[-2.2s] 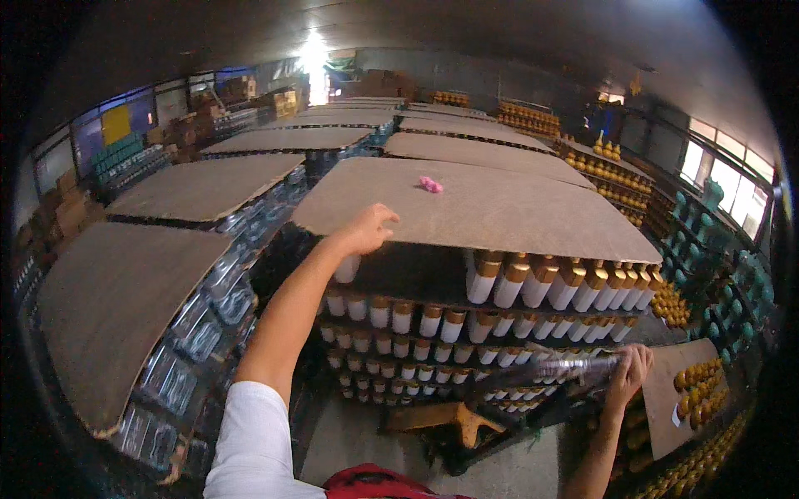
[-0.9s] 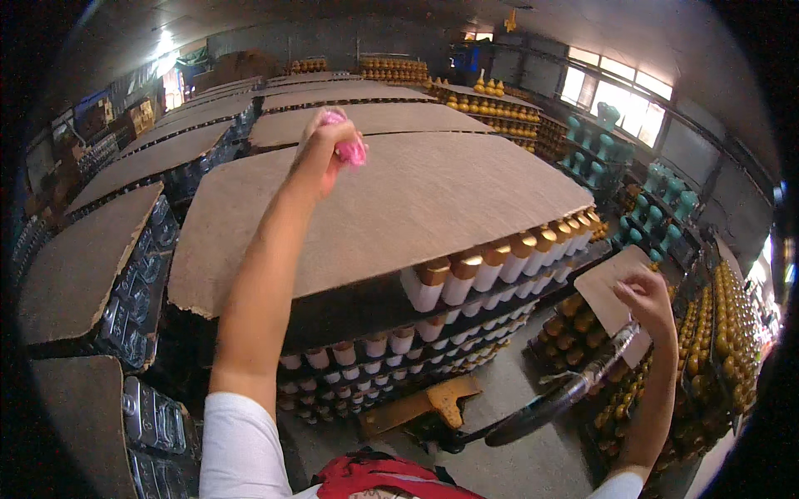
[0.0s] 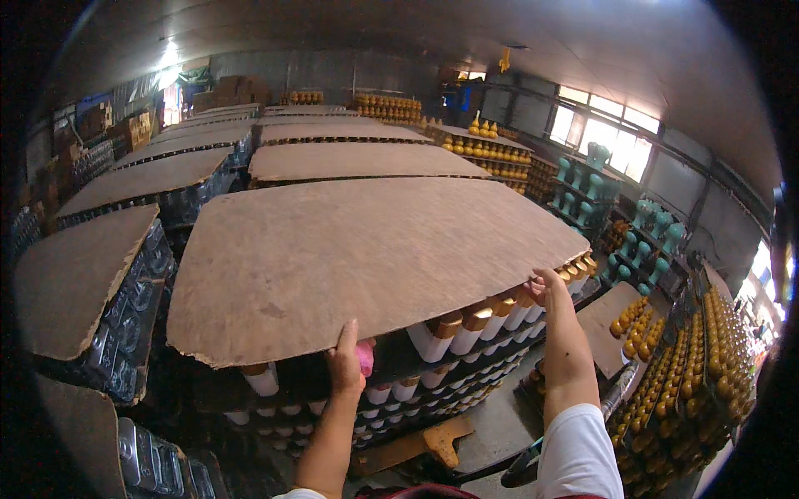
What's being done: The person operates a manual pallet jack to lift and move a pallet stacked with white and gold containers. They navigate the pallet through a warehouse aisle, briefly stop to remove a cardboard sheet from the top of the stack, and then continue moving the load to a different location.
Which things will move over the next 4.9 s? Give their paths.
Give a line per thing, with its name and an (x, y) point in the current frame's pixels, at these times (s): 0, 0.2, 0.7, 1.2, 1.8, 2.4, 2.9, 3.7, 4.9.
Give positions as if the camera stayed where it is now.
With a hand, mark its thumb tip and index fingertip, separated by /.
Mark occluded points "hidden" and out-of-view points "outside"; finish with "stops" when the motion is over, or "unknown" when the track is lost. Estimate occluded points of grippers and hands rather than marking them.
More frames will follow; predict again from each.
large brown cardboard sheet: (368, 256) (364, 252) (371, 206) (395, 134) hidden hidden hidden hidden hidden
pink plastic wad: (365, 359) (364, 350) (335, 263) (291, 285) hidden hidden hidden hidden hidden
left hand: (351, 323)/(354, 319) (348, 311)/(346, 302) (321, 218)/(320, 212) (239, 188)/(252, 173) unknown
right hand: (535, 266)/(534, 275) (532, 257)/(528, 266) (545, 195)/(543, 204) (630, 159)/(623, 162) (733, 182)/(728, 181) unknown

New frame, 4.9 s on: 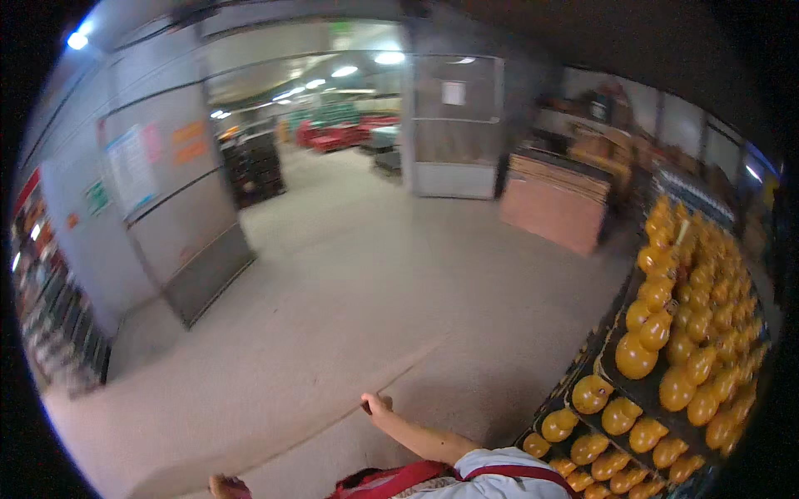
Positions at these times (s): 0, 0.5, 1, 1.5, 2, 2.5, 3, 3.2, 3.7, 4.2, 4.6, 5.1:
large brown cardboard sheet: (300, 430) (415, 337) (459, 270) (507, 244) (530, 223) (543, 215) (546, 225) (550, 215) stops
pink plastic wad: (235, 487) (377, 341) (448, 255) (478, 216) (504, 194) (523, 189) (525, 207) (530, 195) (531, 146) hidden hidden hidden
left hand: (211, 469)/(224, 478) (347, 312)/(349, 318) (419, 234)/(419, 239) (479, 209)/(480, 212) (504, 189)/(506, 193) (522, 185)/(524, 190) (527, 204)/(528, 207) (531, 191)/(533, 197) (528, 143)/(531, 145) (505, 175)/(505, 176) (512, 191)/(512, 193) (489, 170)/(486, 174)
right hand: (363, 398)/(371, 401) (472, 332)/(474, 334) (509, 273)/(509, 275) (546, 242)/(545, 242) (557, 215)/(556, 216) (565, 206)/(565, 207) (567, 205)/(566, 210) (559, 198)/(559, 203) (551, 180)/(552, 185) (550, 182)/(552, 187) (536, 201)/(538, 205) (496, 200)/(498, 205)

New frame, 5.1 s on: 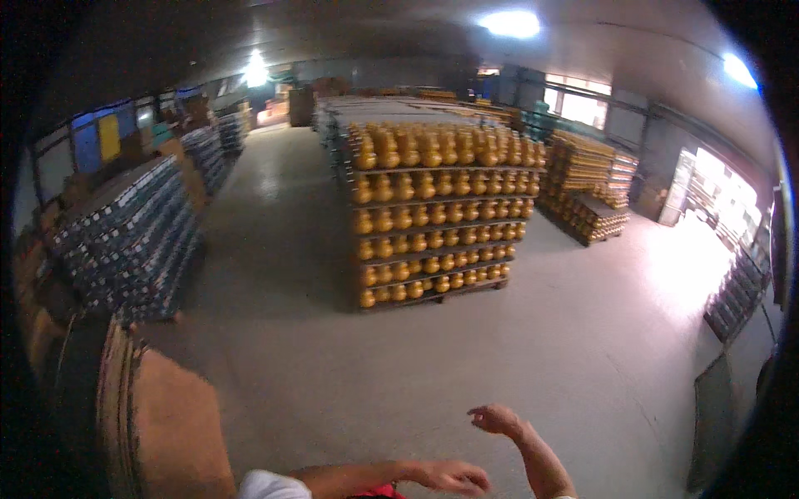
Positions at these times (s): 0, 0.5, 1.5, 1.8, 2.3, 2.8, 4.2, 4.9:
yellow pallet jack with black handle: hidden hidden (460, 176) (460, 176) (460, 176) (460, 176) (460, 176) (483, 123)
left hand: (476, 491)/(488, 489) (690, 335)/(700, 349) (617, 219)/(619, 226) (597, 216)/(594, 219) (550, 197)/(545, 200) (537, 168)/(533, 170) (477, 116)/(475, 111) (476, 116)/(472, 115)
right hand: (472, 424)/(470, 415) (632, 375)/(629, 373) (625, 318)/(622, 320) (616, 282)/(614, 285) (576, 215)/(574, 216) (564, 205)/(564, 207) (492, 117)/(491, 113) (484, 115)/(484, 116)

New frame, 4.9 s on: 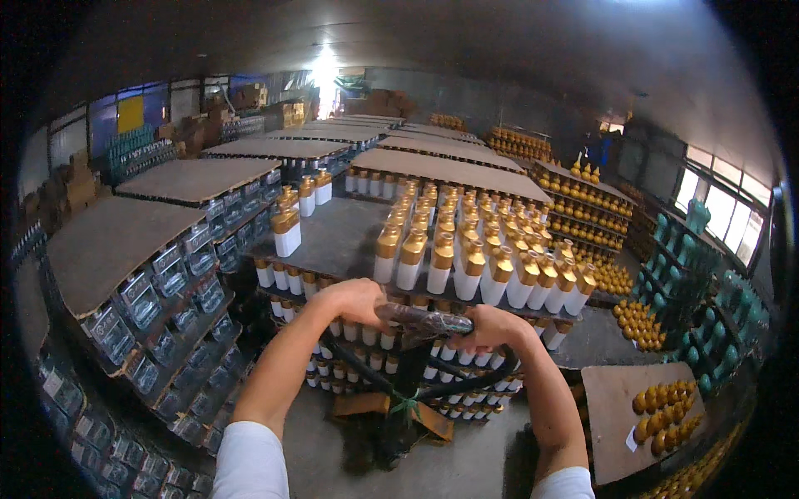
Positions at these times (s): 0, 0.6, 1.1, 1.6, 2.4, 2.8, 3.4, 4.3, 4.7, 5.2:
yellow pallet jack with black handle: (399, 412) (371, 488) outside (374, 467) outside outside outside outside stops
left hand: (388, 330)/(373, 310) (349, 441)/(325, 417) outside outside outside unknown
right hand: (456, 347)/(466, 337) (438, 459)/(452, 440) outside unknown

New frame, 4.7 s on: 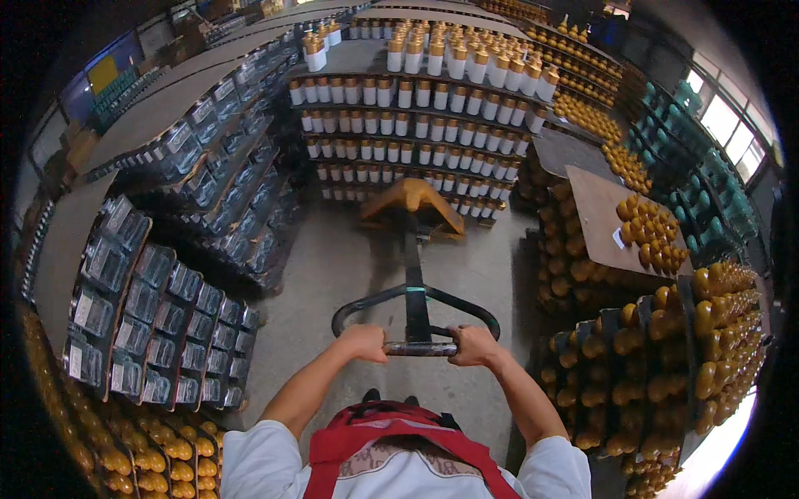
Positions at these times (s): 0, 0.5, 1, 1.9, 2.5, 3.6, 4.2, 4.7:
yellow pallet jack with black handle: (412, 217) (416, 217) (415, 217) (411, 218) (400, 226) (389, 240) (404, 227) (398, 219)
left hand: (382, 360)/(373, 349) (379, 356)/(371, 344) (376, 356)/(368, 345) (378, 356)/(369, 345) (363, 364)/(356, 353) (316, 246)/(306, 230) (309, 209)/(301, 192) (325, 199)/(313, 189)
right hand: (454, 356)/(452, 335) (448, 351)/(450, 334) (446, 351)/(451, 337) (447, 351)/(449, 337) (432, 360)/(440, 350) (494, 267)/(507, 272) (507, 179)/(508, 173) (473, 136)/(475, 132)

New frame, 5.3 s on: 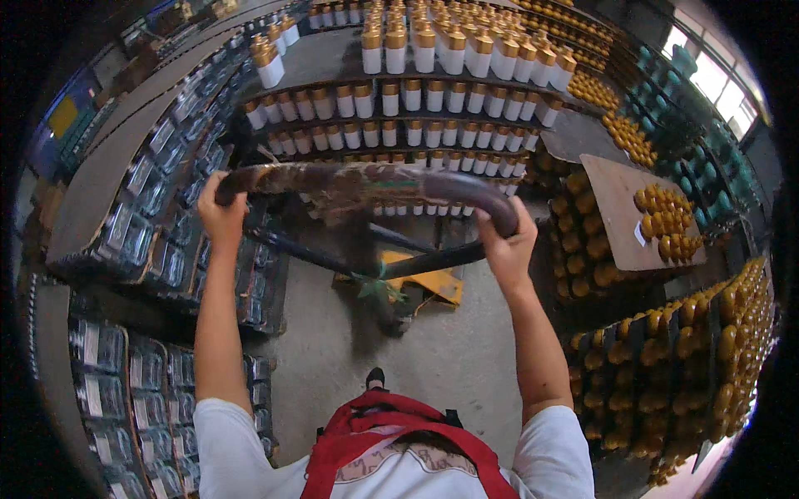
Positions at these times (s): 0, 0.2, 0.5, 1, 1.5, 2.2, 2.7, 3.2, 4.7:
yellow pallet jack with black handle: (393, 284) (390, 254) (375, 224) (414, 198) (455, 194) (455, 239) (434, 304) (446, 297) (436, 325)
left hand: (240, 190)/(234, 185) (260, 129)/(261, 119) (327, 85)/(327, 82) (351, 85)/(345, 87) (362, 89)/(353, 93) (346, 154)/(336, 150) (375, 458)/(368, 450) (399, 480)/(400, 472) (445, 435)/(426, 412)
right hand: (476, 216)/(486, 212) (437, 232)/(449, 224) (408, 222)/(426, 204) (515, 150)/(521, 155) (527, 112)/(527, 116) (545, 171)/(545, 168) (491, 468)/(494, 458) (487, 473)/(485, 467) (500, 420)/(504, 398)

